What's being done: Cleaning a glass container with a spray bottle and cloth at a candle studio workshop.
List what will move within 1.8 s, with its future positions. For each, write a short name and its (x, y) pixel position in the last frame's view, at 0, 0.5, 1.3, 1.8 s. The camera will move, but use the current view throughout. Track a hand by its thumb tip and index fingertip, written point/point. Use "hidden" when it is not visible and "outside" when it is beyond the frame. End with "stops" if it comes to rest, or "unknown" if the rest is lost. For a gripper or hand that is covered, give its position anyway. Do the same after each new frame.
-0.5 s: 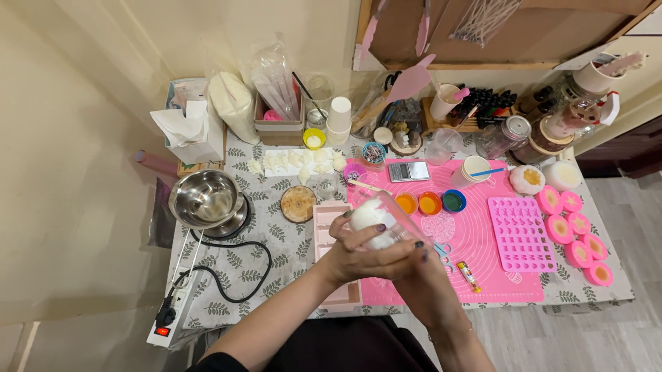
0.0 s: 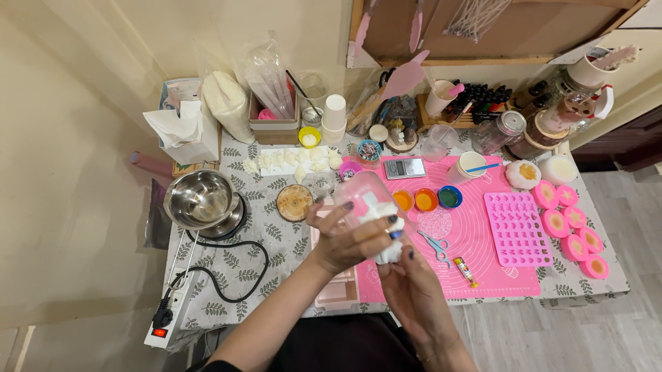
clear glass container: (366, 203) (343, 217) (289, 193) (332, 197)
crumpled white tissue: (385, 230) (421, 232) (417, 253) (473, 272)
left hand: (393, 240)/(392, 243) (359, 235)/(332, 189) (303, 197)/(273, 180) (334, 223)/(317, 194)
right hand: (409, 246)/(390, 229) (434, 258)/(425, 232) (429, 273)/(423, 255) (481, 294)/(477, 283)

